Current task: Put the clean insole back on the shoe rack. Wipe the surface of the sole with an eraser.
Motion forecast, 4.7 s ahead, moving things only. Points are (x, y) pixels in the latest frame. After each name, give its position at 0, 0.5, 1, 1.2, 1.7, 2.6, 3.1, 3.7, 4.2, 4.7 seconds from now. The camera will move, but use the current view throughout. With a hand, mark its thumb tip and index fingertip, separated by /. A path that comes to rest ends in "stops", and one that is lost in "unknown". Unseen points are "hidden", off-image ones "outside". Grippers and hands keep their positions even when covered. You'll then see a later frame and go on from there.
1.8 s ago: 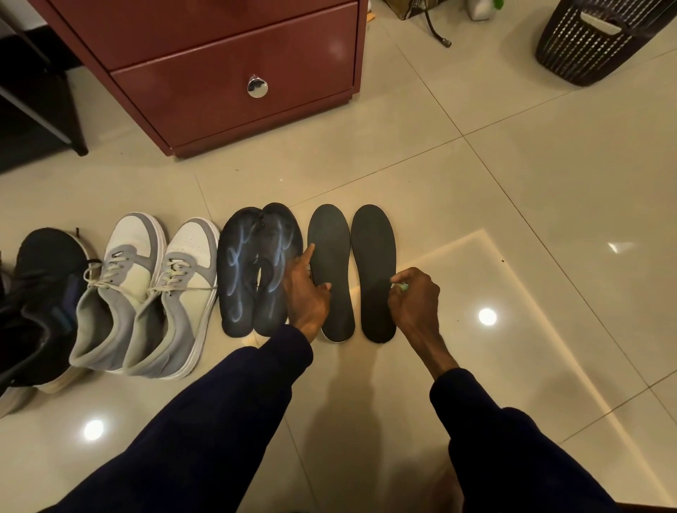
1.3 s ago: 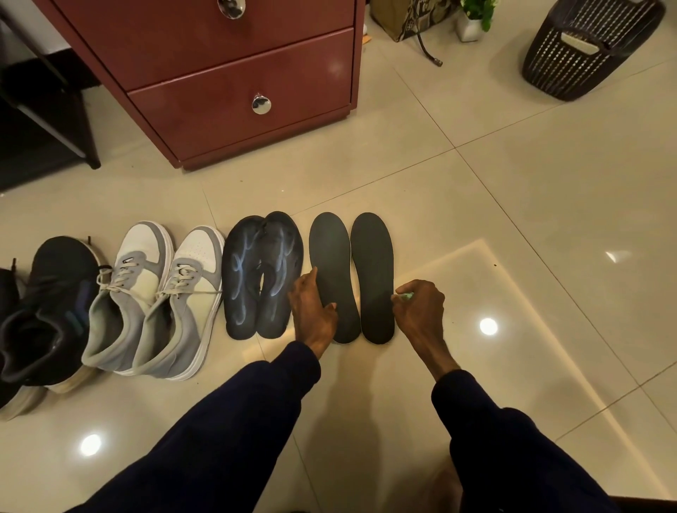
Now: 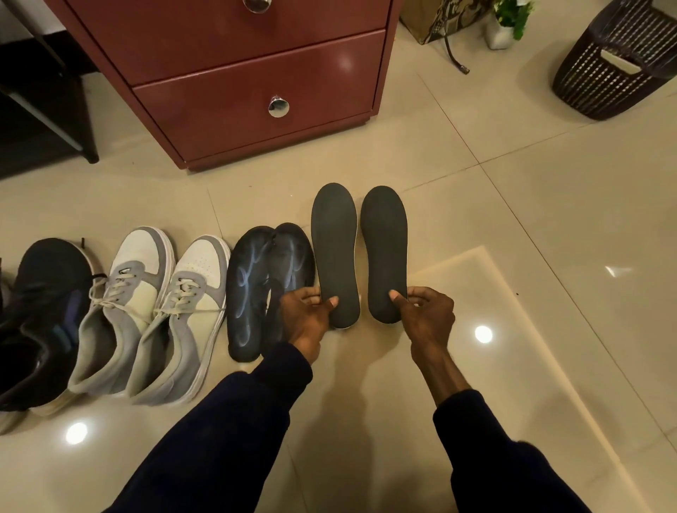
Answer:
dark gray insole: (335, 255) (251, 193) outside outside outside outside outside stops
dark gray insole: (385, 255) (343, 191) outside outside outside outside outside stops
small green eraser: hidden hidden hidden hidden hidden hidden outside (179, 229) (294, 302) (315, 292)
left hand: (333, 298)/(322, 290) (260, 264)/(243, 255) outside outside outside outside outside (19, 282)/(25, 268) (287, 323)/(266, 305) (298, 310)/(288, 286)
right hand: (392, 287)/(404, 288) (365, 245)/(377, 246) outside outside outside outside outside (169, 237)/(181, 220) (283, 296)/(294, 297) (311, 294)/(312, 285)

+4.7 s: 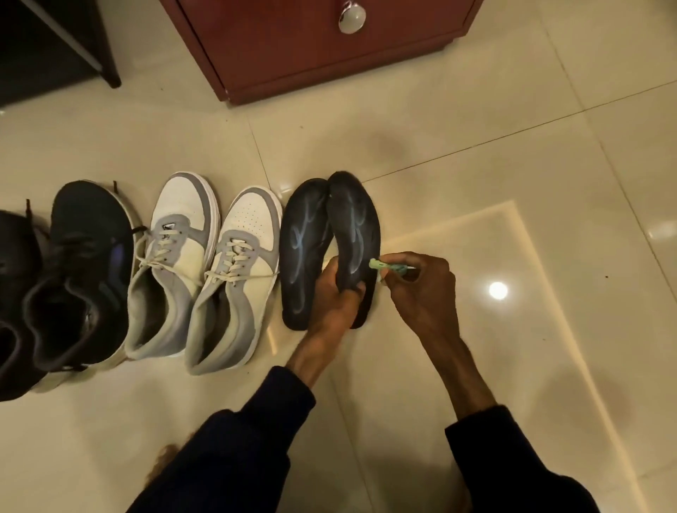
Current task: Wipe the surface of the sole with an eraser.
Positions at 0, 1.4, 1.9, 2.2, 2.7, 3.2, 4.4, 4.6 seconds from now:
torn black insole with chalk marks: (354, 243) (464, 146) (466, 263) (413, 266) (388, 273) (409, 269) (433, 291) (419, 299)
small green eraser: (387, 267) hidden outside outside (430, 461) outside (345, 480) (419, 416)

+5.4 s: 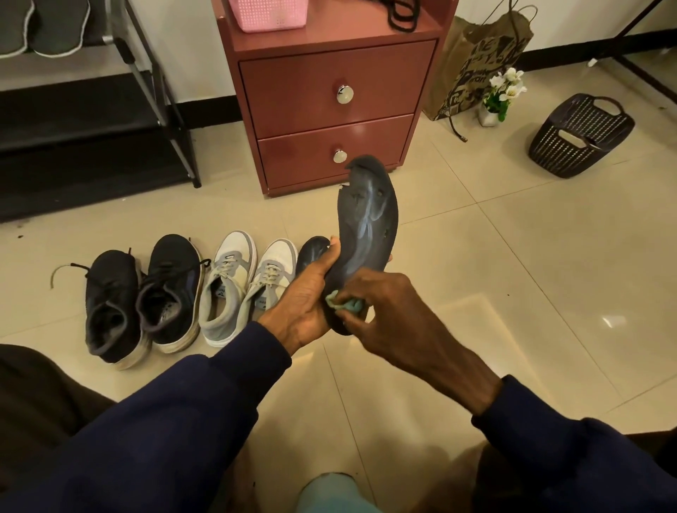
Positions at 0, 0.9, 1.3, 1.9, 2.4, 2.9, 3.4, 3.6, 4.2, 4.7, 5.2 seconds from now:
torn black insole with chalk marks: (362, 244) (369, 263) (367, 267) (369, 261) (365, 267) (367, 274) (372, 266) (368, 269) (375, 267) (371, 279) (366, 287)
small green eraser: (343, 303) (378, 260) (381, 252) (340, 297) (372, 261) (386, 265) (352, 304) (389, 263) (362, 293) (394, 257) (390, 265)
left hand: (344, 239)/(367, 254) (355, 254)/(381, 265) (353, 252)/(379, 266) (348, 252)/(373, 264) (347, 254)/(373, 263) (352, 256)/(377, 268) (350, 257)/(375, 269) (353, 255)/(376, 266) (359, 261)/(377, 273) (360, 264)/(383, 281) (355, 265)/(378, 273)
right hand: (344, 319)/(339, 304) (387, 272)/(387, 258) (392, 268)/(389, 254) (361, 303)/(355, 296) (385, 276)/(382, 266) (379, 285)/(374, 269) (354, 316)/(346, 306) (392, 276)/(392, 261) (364, 301)/(355, 291) (397, 267)/(393, 253) (390, 280)/(386, 261)

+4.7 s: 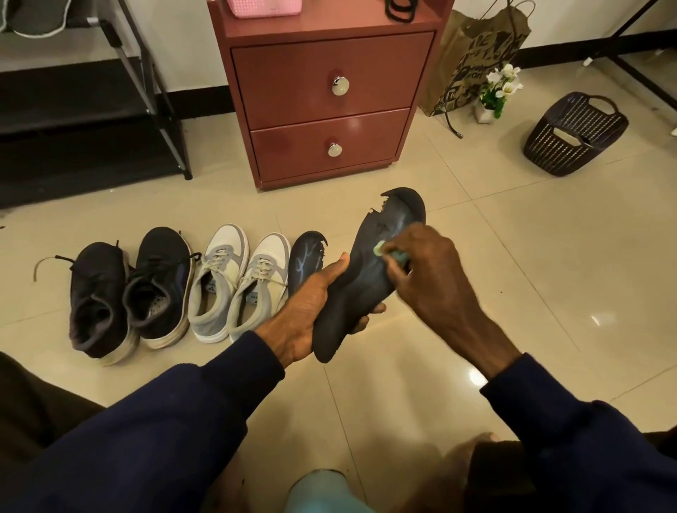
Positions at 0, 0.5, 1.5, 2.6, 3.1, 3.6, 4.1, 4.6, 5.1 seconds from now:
torn black insole with chalk marks: (365, 274) (359, 283) (353, 293) (337, 321) (342, 325) stops
small green eraser: (388, 252) (385, 260) (373, 264) (354, 289) (399, 251) (387, 263) (390, 252) (393, 257) (384, 272)
left hand: (354, 258)/(376, 276) (349, 260)/(372, 268) (345, 257)/(377, 268) (339, 249)/(378, 266) (338, 255)/(389, 282) (342, 253)/(388, 277) (348, 255)/(390, 278) (338, 247)/(380, 270) (338, 249)/(383, 273)
right hand: (391, 262)/(388, 248) (384, 275)/(380, 256) (375, 274)/(369, 262) (363, 290)/(357, 279) (401, 256)/(398, 245) (373, 278)/(370, 256) (385, 259)/(379, 246) (389, 264)/(387, 255) (379, 282)/(376, 271)

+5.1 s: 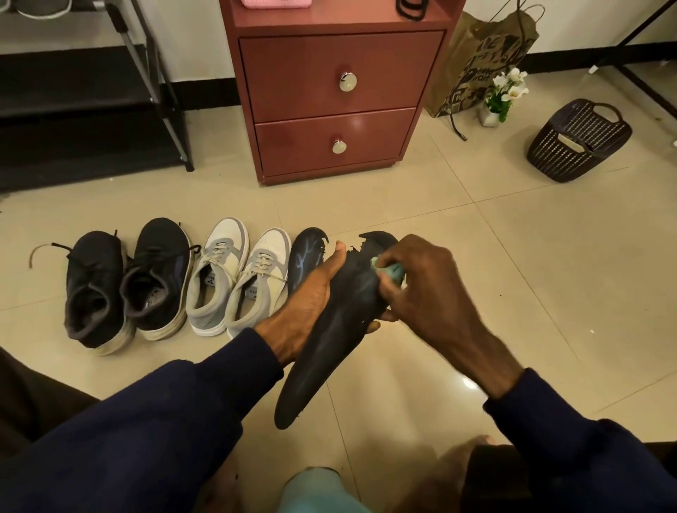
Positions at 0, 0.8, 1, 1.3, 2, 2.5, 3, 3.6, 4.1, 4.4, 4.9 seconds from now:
small green eraser: (388, 270) (383, 276) (391, 269) (370, 281) (369, 265) (353, 295) (358, 275) (402, 255) (392, 266) (394, 268) (372, 277)
left hand: (343, 244)/(387, 270) (345, 243)/(382, 267) (343, 245)/(381, 272) (346, 246)/(383, 272) (341, 244)/(375, 266) (340, 251)/(370, 267) (338, 245)/(374, 267) (346, 250)/(388, 277) (343, 248)/(385, 270) (344, 250)/(386, 273) (338, 243)/(373, 262)
right hand: (382, 280)/(380, 268) (373, 286)/(371, 274) (384, 274)/(382, 264) (370, 283)/(368, 273) (370, 285)/(366, 253) (364, 315)/(356, 302) (369, 300)/(365, 282) (405, 262)/(398, 254) (386, 280)/(377, 267) (403, 274)/(395, 265) (367, 295)/(361, 284)

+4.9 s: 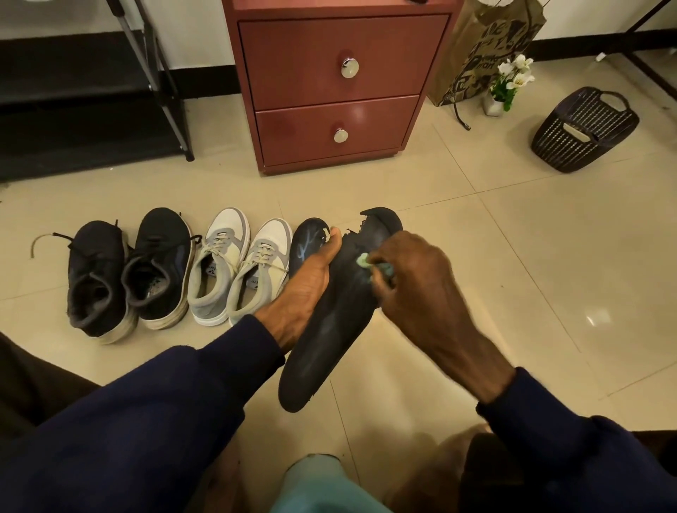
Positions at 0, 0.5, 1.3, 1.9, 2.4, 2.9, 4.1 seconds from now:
small green eraser: (373, 264) (390, 248) (347, 273) (391, 251) (360, 275) (374, 273) (371, 273)
left hand: (339, 231)/(375, 250) (353, 234)/(396, 259) (344, 234)/(371, 244) (345, 226)/(378, 246) (336, 227)/(371, 245) stops
right hand: (368, 283)/(362, 272) (383, 252)/(382, 235) (340, 286)/(332, 271) (390, 263)/(391, 247) (359, 288)/(352, 278) (369, 277)/(364, 270) (371, 273)/(368, 270)

